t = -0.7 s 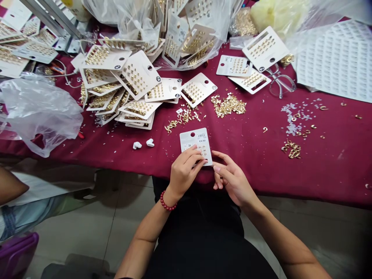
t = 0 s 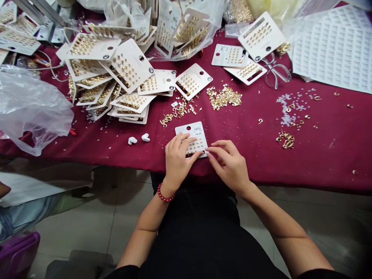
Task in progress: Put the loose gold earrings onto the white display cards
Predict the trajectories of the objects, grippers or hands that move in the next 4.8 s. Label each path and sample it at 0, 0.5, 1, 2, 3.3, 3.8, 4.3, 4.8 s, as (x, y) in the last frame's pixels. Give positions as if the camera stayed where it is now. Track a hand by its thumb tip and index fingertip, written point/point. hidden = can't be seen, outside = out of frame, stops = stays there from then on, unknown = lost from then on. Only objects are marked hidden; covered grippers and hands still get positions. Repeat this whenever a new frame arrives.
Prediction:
right hand: (210, 153)/(207, 148) (204, 150)/(201, 149) (201, 150)/(198, 149) (199, 104)/(196, 103) (199, 149)/(197, 149) stops

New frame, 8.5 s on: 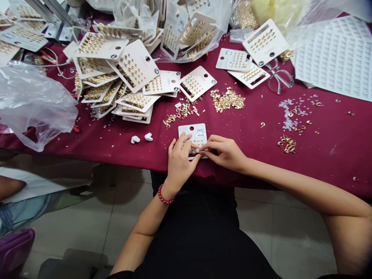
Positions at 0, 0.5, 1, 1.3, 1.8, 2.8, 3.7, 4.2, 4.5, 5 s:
left hand: (198, 153)/(197, 148) (200, 152)/(197, 148) (200, 152)/(196, 148) (198, 153)/(196, 149) (199, 152)/(196, 148) (205, 153)/(198, 140) (241, 177)/(233, 158) (237, 171)/(230, 159) (219, 181)/(217, 178) (202, 150)/(196, 136)
right hand: (203, 151)/(201, 151) (202, 151)/(198, 153) (203, 150)/(208, 144) (202, 151)/(209, 145) (203, 150)/(203, 143) (237, 130)/(234, 138) (247, 124)/(231, 151) (247, 125)/(231, 151) (232, 145)/(231, 147) (207, 150)/(206, 144)

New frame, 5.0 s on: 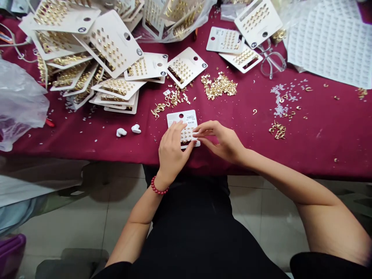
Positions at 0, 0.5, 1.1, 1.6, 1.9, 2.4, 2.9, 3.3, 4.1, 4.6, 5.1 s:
left hand: (195, 139)/(188, 125) (189, 142)/(189, 130) (191, 141)/(187, 130) (189, 141)/(186, 129) (192, 141)/(188, 133) (191, 142)/(191, 136) stops
right hand: (199, 139)/(198, 133) (192, 141)/(190, 138) (190, 138)/(182, 140) (186, 141)/(183, 143) (192, 140)/(188, 141) (195, 139)/(194, 141) (196, 137)/(190, 138) (195, 140)/(191, 139) (274, 110)/(273, 108) (266, 110)/(265, 111) (208, 139)/(220, 140)

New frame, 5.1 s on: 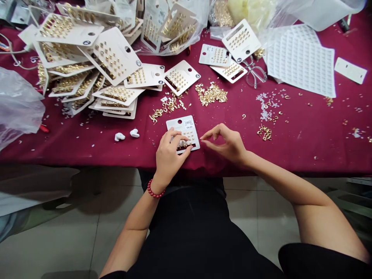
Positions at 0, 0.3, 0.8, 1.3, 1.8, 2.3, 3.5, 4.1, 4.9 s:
right hand: (204, 141)/(215, 141) (197, 141)/(206, 141) (190, 137)/(197, 142) (192, 136)/(193, 141) (194, 132)/(187, 136) (191, 134)/(183, 133) (191, 135)/(188, 139) (189, 136)/(184, 137) (191, 136)/(190, 134)

